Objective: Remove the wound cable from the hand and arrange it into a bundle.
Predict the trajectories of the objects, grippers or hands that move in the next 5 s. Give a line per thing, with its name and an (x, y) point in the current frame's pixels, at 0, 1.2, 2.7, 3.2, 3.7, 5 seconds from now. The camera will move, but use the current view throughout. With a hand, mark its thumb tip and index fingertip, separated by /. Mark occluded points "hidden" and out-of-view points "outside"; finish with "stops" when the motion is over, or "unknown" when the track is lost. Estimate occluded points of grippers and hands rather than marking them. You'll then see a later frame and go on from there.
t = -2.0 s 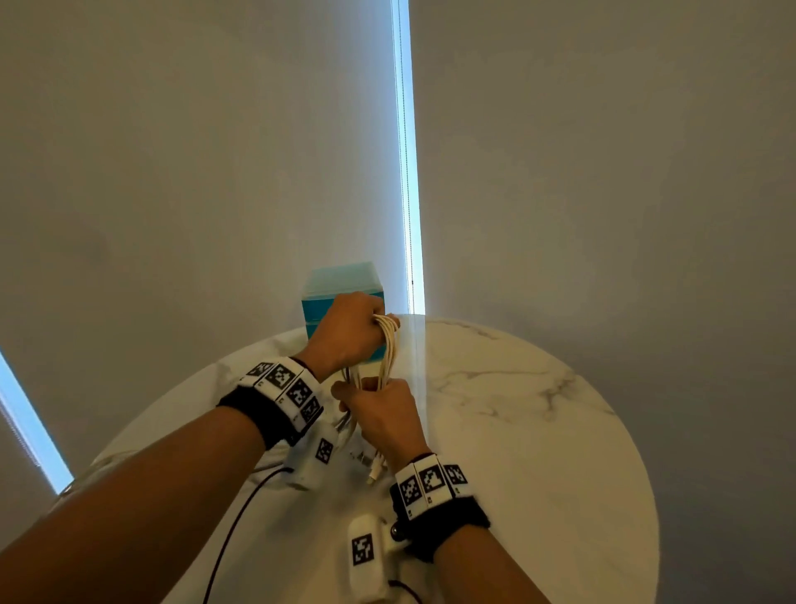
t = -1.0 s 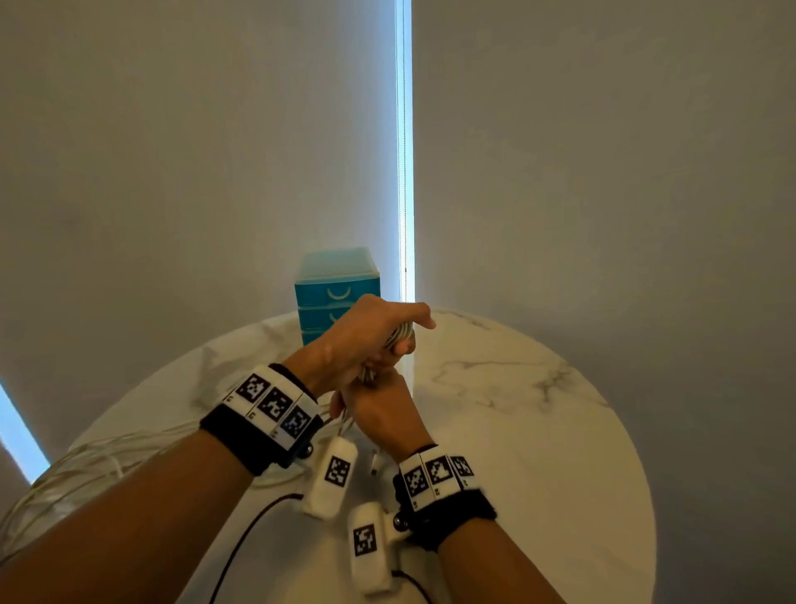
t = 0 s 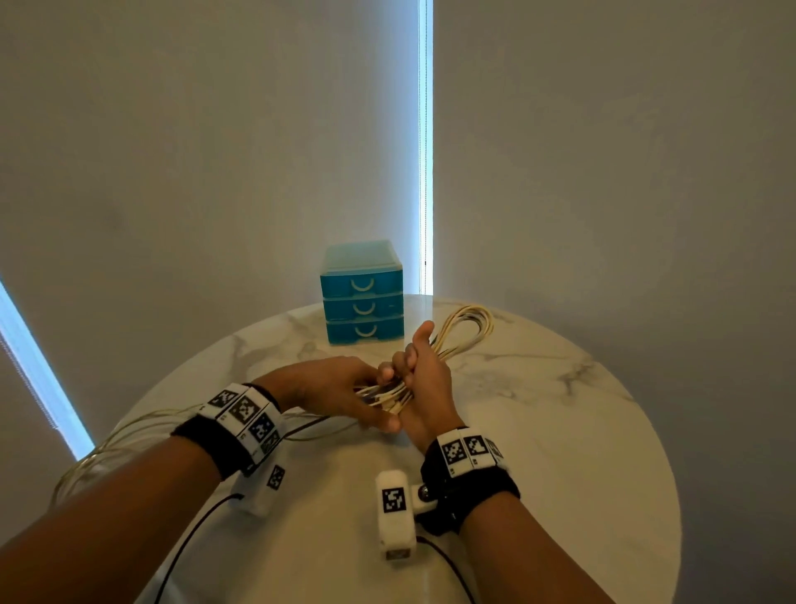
bundle of white and blue cables: (429, 359) (457, 346) (351, 390) (361, 379) (372, 368) (396, 359)
left hand: (398, 422)/(388, 407) (392, 372)/(352, 404) (335, 362)/(347, 337) (352, 339)/(349, 339) (390, 334)/(417, 323) (414, 316)/(427, 307)
right hand: (427, 323)/(412, 366) (448, 312)/(430, 343) (327, 418)/(338, 418) (332, 407)/(338, 413) (318, 359)/(324, 377) (353, 356)/(353, 382)

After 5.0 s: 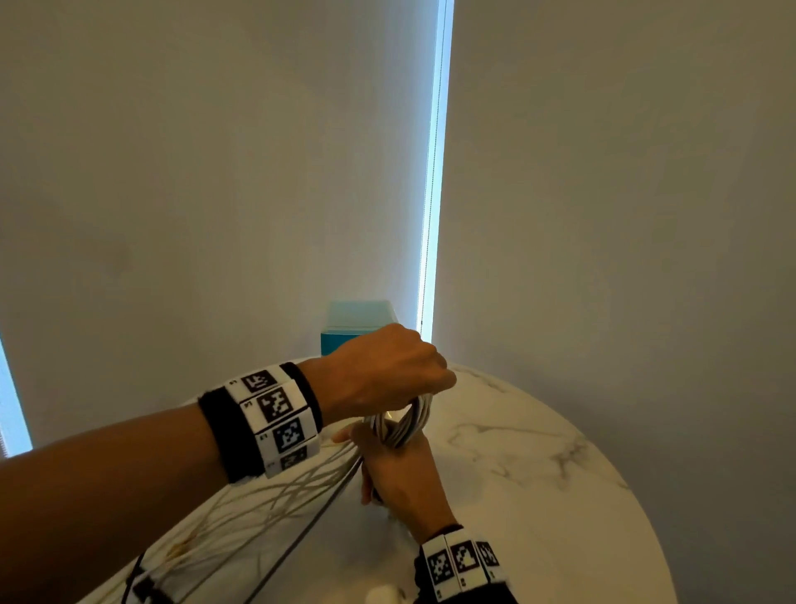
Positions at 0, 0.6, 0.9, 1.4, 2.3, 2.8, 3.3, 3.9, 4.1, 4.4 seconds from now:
bundle of white and blue cables: (396, 433) (415, 430) (451, 420) (444, 425) (512, 435) (559, 415) (445, 436) (394, 482) (398, 476) (398, 476)
left hand: (416, 390)/(429, 382) (438, 383)/(446, 373) (448, 402)/(447, 349) (392, 421)/(391, 451) (443, 429)/(438, 485) (449, 469)/(450, 460) (431, 422)/(428, 434) (392, 423)/(388, 424) (383, 435)/(383, 423) (378, 408)/(382, 402)
right hand: (351, 426)/(349, 454) (367, 417)/(364, 455) (420, 397)/(400, 427) (438, 385)/(398, 409) (496, 384)/(509, 418) (537, 371)/(526, 405) (439, 415)/(455, 452) (353, 485)/(369, 502) (377, 470)/(381, 498) (383, 425)/(373, 492)

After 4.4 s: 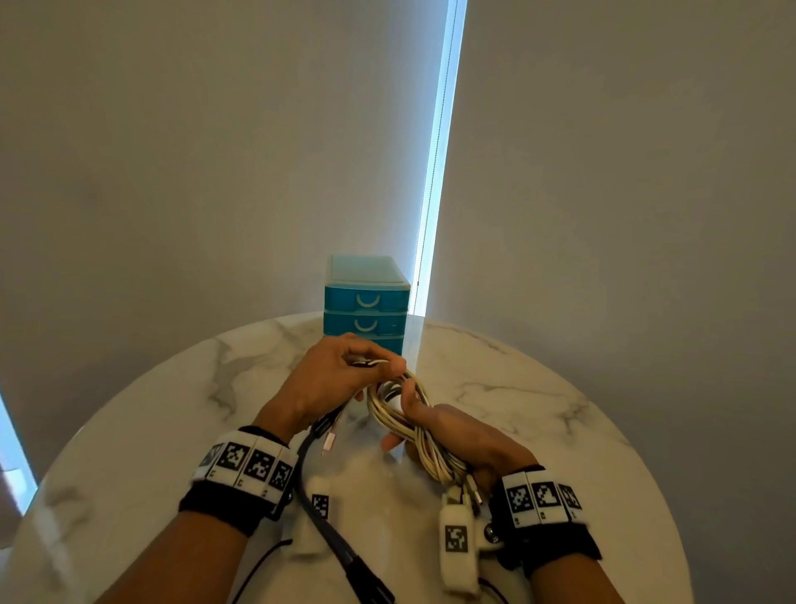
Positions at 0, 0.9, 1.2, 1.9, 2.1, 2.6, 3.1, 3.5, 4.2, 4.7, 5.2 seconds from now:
bundle of white and blue cables: (417, 431) (421, 390) (426, 378) (437, 381) (437, 379) (435, 376) (439, 384) (433, 398) (420, 412) (409, 418) (491, 391)
left hand: (398, 362)/(400, 357) (399, 330)/(418, 331) (397, 338)/(423, 343) (440, 357)/(451, 311) (444, 361)/(466, 302) (432, 343)/(468, 313) (450, 341)/(490, 343) (442, 358)/(473, 350) (433, 360)/(463, 358) (412, 383)/(455, 349) (395, 428)/(463, 426)
right hand: (402, 380)/(387, 446) (414, 354)/(399, 391) (404, 352)/(410, 353) (418, 379)/(422, 401) (406, 377)/(417, 403) (398, 368)/(424, 393) (386, 369)/(397, 355) (403, 367)/(386, 359) (425, 364)/(375, 377) (372, 388)/(370, 392) (482, 348)/(479, 357)

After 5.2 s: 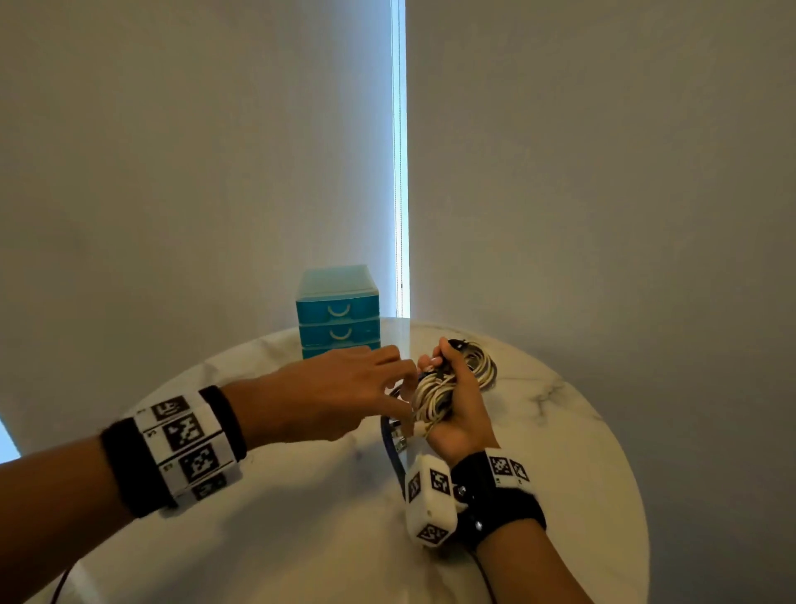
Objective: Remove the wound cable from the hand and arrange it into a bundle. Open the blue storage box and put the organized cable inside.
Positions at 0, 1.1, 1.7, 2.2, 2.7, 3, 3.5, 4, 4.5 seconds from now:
bundle of white and blue cables: (445, 384) (402, 395) (431, 394) (445, 388) (448, 392) (448, 394) (450, 393) (511, 337) (369, 315)
blue three-drawer storage box: (338, 320) (338, 320) (338, 320) (343, 319) (356, 331) (343, 329) (323, 383) (299, 394) (275, 400)
left hand: (357, 428)/(416, 420) (386, 346)/(381, 361) (407, 329)/(385, 328) (350, 339)/(338, 306) (368, 299)/(350, 328) (322, 316)/(334, 286) (297, 369)/(315, 324) (308, 327)/(322, 330) (298, 332)/(330, 332)
right hand: (437, 343)/(434, 353) (396, 343)/(371, 364) (413, 369)/(415, 380) (444, 354)/(440, 361) (447, 361)/(440, 363) (444, 363)/(435, 365) (440, 363)/(438, 374) (485, 314)/(492, 321) (334, 325)/(349, 333)

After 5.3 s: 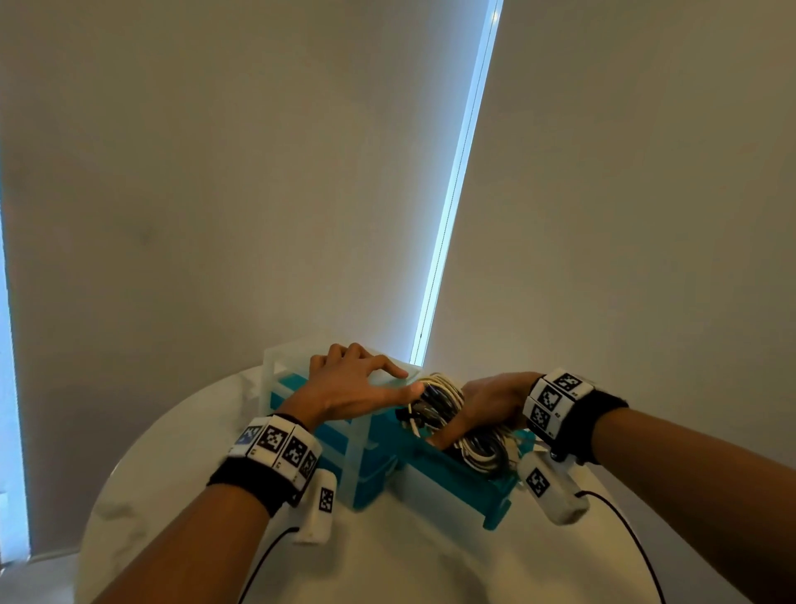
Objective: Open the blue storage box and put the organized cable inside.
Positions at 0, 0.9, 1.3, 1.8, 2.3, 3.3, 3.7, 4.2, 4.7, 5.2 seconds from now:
bundle of white and blue cables: (458, 423) (459, 427) (462, 432) (465, 434) (457, 430) (442, 420) (432, 414) (420, 407) stops
blue three-drawer storage box: (354, 426) (358, 425) (364, 425) (367, 415) (361, 422) (370, 423) (369, 421) stops
left hand: (421, 393)/(401, 377) (419, 399)/(423, 357) (426, 398)/(440, 366) (429, 398)/(448, 373) (420, 389)/(439, 373) (425, 402)/(436, 391) (418, 390)/(443, 358) (425, 385)/(432, 362) (415, 408)/(432, 388) (417, 405)/(429, 403)
right hand: (430, 455)/(443, 441) (426, 405)/(430, 409) (423, 403)/(422, 418) (424, 400)/(444, 422) (480, 509)/(454, 403) (484, 470)/(451, 428) (474, 453)/(425, 417) (444, 450)/(447, 403) (441, 449)/(454, 413) (436, 455)/(432, 427)

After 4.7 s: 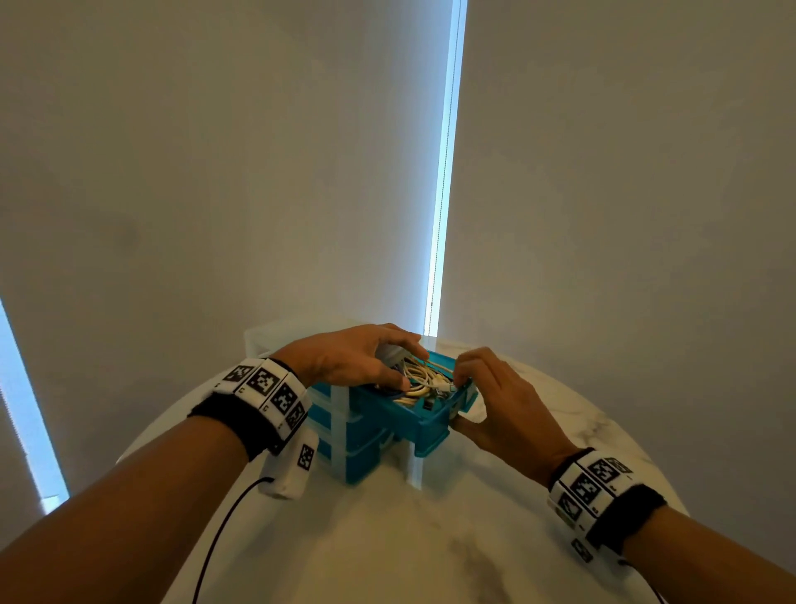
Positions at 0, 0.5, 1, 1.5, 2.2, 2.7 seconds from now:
bundle of white and blue cables: (419, 381) (417, 380) (396, 379) (385, 375) hidden hidden
blue three-drawer storage box: (348, 401) (348, 401) (355, 397) (351, 393) (388, 388) (405, 355)
left hand: (407, 383)/(426, 359) (410, 379)/(424, 376) (403, 353)/(420, 361) (407, 305)/(420, 327) (439, 345)/(426, 331) (394, 364)/(411, 321)
right hand: (443, 425)/(450, 384) (436, 432)/(428, 402) (428, 430)/(402, 395) (413, 403)/(403, 360) (428, 368)/(427, 346) (404, 399)/(422, 408)

